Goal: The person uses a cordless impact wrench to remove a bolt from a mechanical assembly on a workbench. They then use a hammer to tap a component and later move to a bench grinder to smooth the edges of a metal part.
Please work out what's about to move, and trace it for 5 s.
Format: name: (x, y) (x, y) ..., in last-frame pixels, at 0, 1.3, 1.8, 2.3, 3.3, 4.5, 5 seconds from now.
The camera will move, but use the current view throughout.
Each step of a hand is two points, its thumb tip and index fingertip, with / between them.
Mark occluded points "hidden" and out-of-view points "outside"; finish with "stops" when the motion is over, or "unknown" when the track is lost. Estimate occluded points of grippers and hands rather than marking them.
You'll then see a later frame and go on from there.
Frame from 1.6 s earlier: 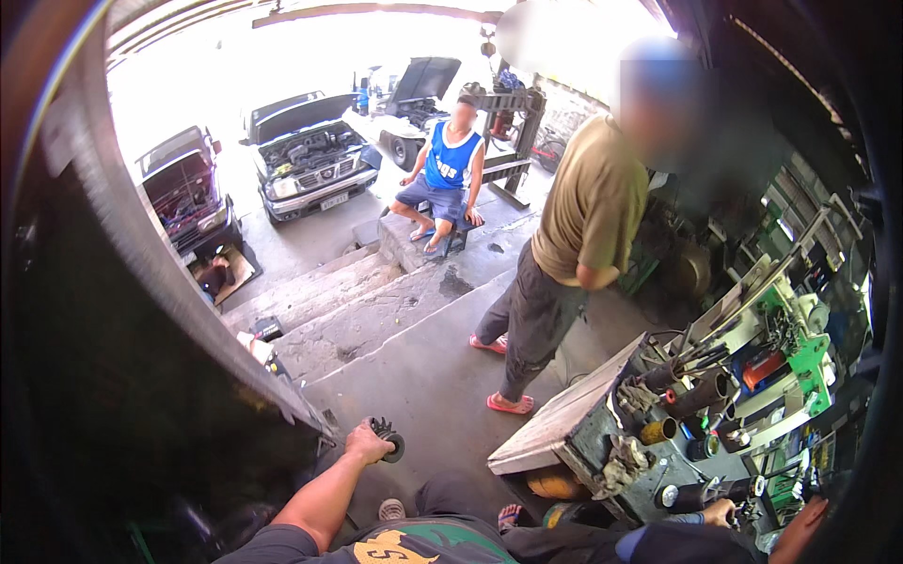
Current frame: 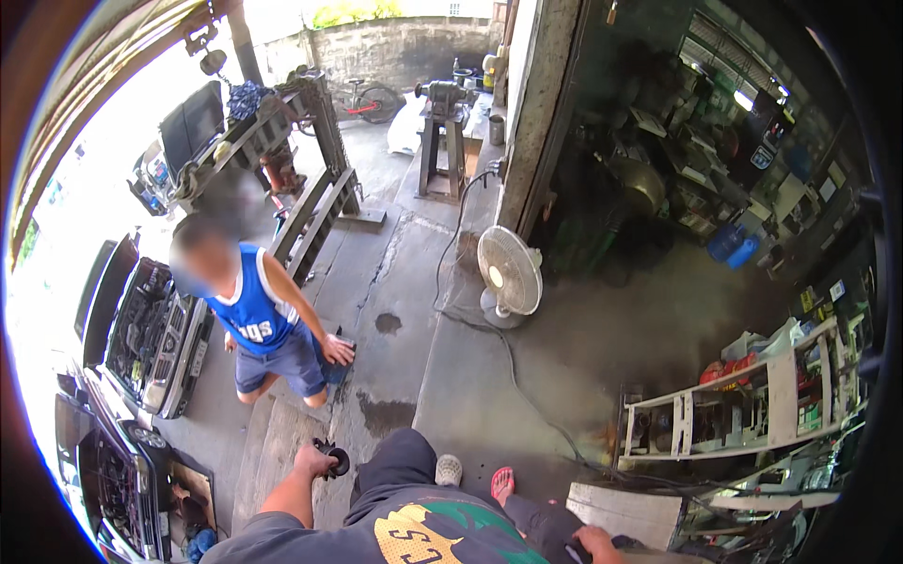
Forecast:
grooved metal pulley: (336, 461) (332, 222) (383, 153) (447, 155) (471, 160) (411, 112) (419, 110)
black toothed alternator fan: (323, 450) (325, 211) (387, 143) (451, 148) (483, 166) stops
alternator housing with rotor shaft: hidden (423, 158) (454, 155) (479, 183) (485, 168) stops
left hand: (328, 463)/(313, 458) (329, 220)/(323, 216) (383, 150)/(383, 145) (450, 150)/(449, 154) (469, 157)/(468, 160) (407, 112)/(405, 116) (415, 109)/(420, 112)
right hand: (568, 536)/(566, 535) (431, 169)/(439, 169) (452, 164)/(463, 169) (484, 196)/(485, 197) (482, 188)/(474, 193) (408, 108)/(414, 113) (412, 106)/(422, 111)

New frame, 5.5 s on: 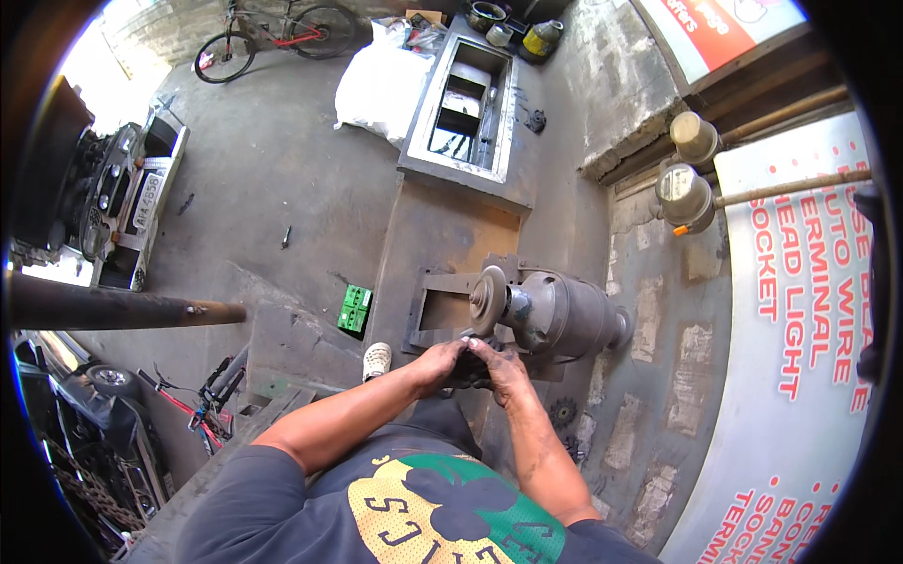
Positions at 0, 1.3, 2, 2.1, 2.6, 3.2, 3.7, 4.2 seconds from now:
right hand: (471, 346)/(469, 347) (477, 342)/(476, 351) (475, 345)/(472, 355) (475, 343)/(473, 353) (475, 351)/(476, 354) (491, 362)/(484, 361) (475, 355)/(469, 354) (475, 343)/(470, 347)

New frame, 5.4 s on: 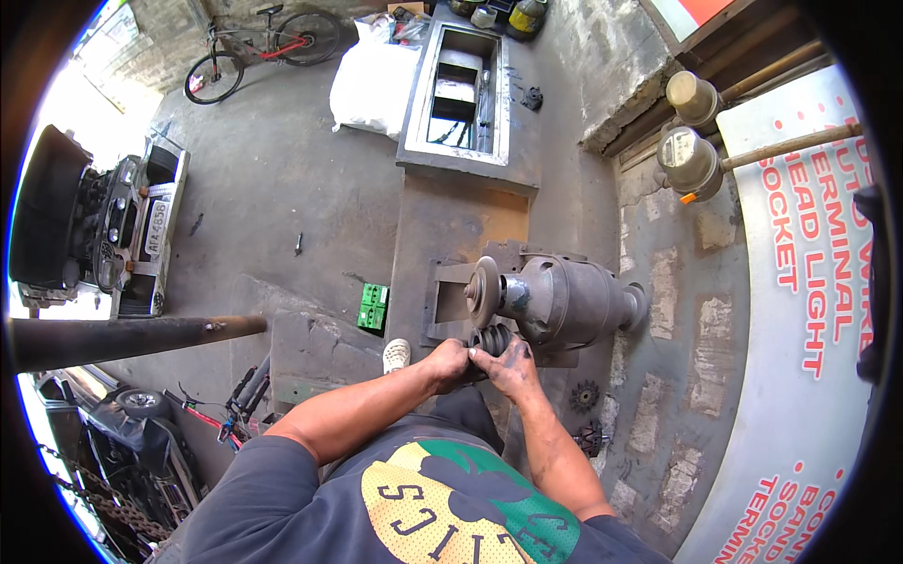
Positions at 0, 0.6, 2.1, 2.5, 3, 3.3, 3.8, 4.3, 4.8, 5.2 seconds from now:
left hand: (482, 351)/(491, 355) (481, 347)/(478, 356) (485, 354)/(478, 370) (477, 351)/(476, 351) (484, 352)/(488, 362) (478, 352)/(475, 354) (482, 354)/(481, 357) (480, 353)/(488, 364) (479, 354)/(485, 359) (482, 358)/(490, 365)
right hand: (472, 352)/(494, 339) (474, 362)/(487, 335) (477, 367)/(490, 343) (470, 365)/(491, 347) (472, 347)/(499, 346) (471, 363)/(492, 343) (478, 366)/(498, 348) (471, 364)/(493, 346) (467, 370)/(487, 339) (470, 360)/(492, 351)

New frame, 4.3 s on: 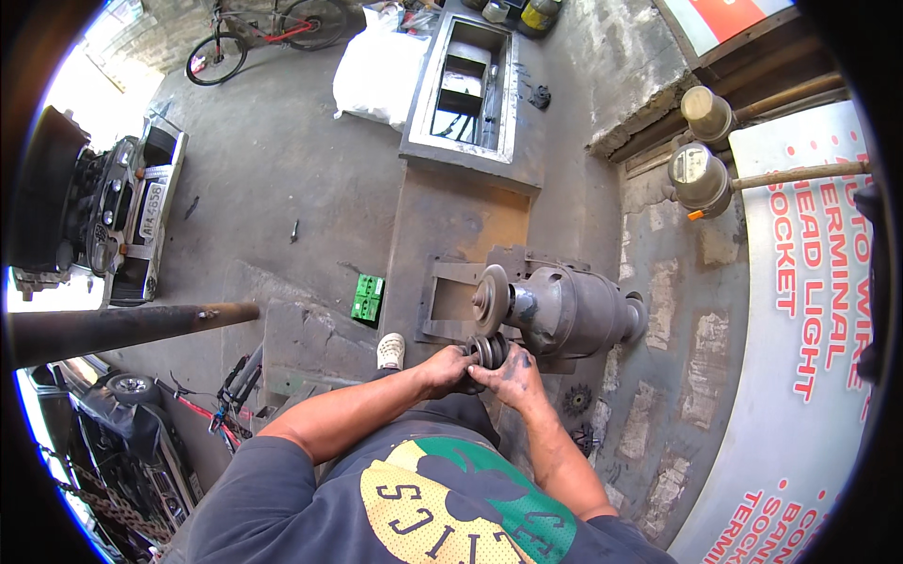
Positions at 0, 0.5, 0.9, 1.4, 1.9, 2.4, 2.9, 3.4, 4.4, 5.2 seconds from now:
left hand: (482, 358)/(488, 368) (480, 358)/(484, 363) (483, 362)/(490, 369) (484, 359)/(491, 369) (477, 350)/(484, 354) (472, 350)/(476, 353) (481, 359)/(487, 368) (476, 353)/(478, 359) (475, 357)/(481, 365) (472, 363)/(474, 362)

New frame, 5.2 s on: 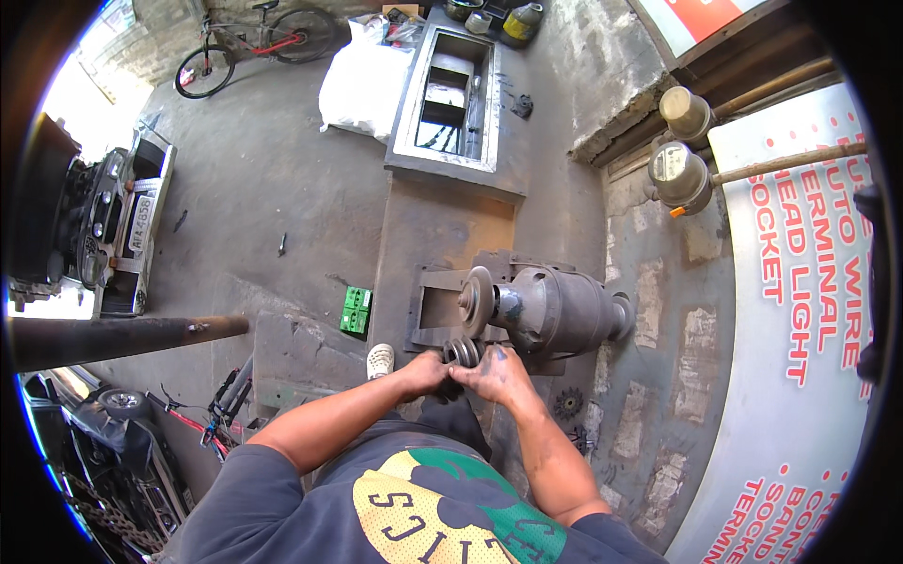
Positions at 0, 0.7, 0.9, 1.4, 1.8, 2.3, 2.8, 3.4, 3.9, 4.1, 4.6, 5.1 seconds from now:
grooved metal pulley: (461, 354) (461, 360) (469, 362) (454, 357) (439, 344) (443, 346) (456, 351) (435, 347) (424, 375) (434, 378) (465, 361) (460, 358)
left hand: (460, 367)/(463, 366) (459, 363)/(462, 366) (458, 361)/(466, 365) (448, 362)/(456, 361) (433, 355)/(444, 352) (435, 347)/(447, 346) (444, 364)/(455, 365) (427, 347)/(443, 346) (427, 373)/(423, 382) (419, 363)/(424, 377) (451, 349)/(462, 355) (453, 343)/(463, 352)
right hand: (452, 373)/(479, 372) (453, 377)/(481, 375) (452, 384)/(473, 362) (446, 378)/(469, 369) (436, 363)/(454, 359) (439, 369)/(464, 352) (447, 371)/(473, 362) (433, 370)/(457, 353) (436, 405)/(451, 340) (448, 376)/(447, 349) (463, 372)/(468, 353) (470, 345)/(465, 342)

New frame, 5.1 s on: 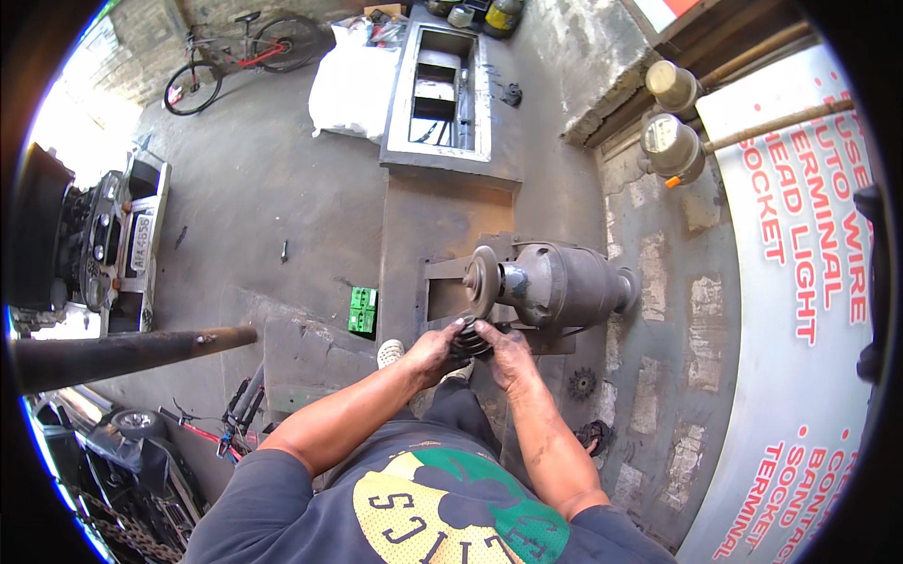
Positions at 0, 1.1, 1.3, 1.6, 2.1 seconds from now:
grooved metal pulley: (470, 340) (477, 336) (469, 339) (485, 350) (467, 334)
left hand: (461, 326)/(473, 335) (467, 329)/(479, 338) (466, 330)/(478, 337) (474, 353)/(484, 351) (455, 341)/(464, 338)
right hand: (479, 326)/(474, 324) (476, 338)/(475, 327) (476, 334)/(470, 327) (506, 352)/(488, 337) (488, 339)/(470, 323)

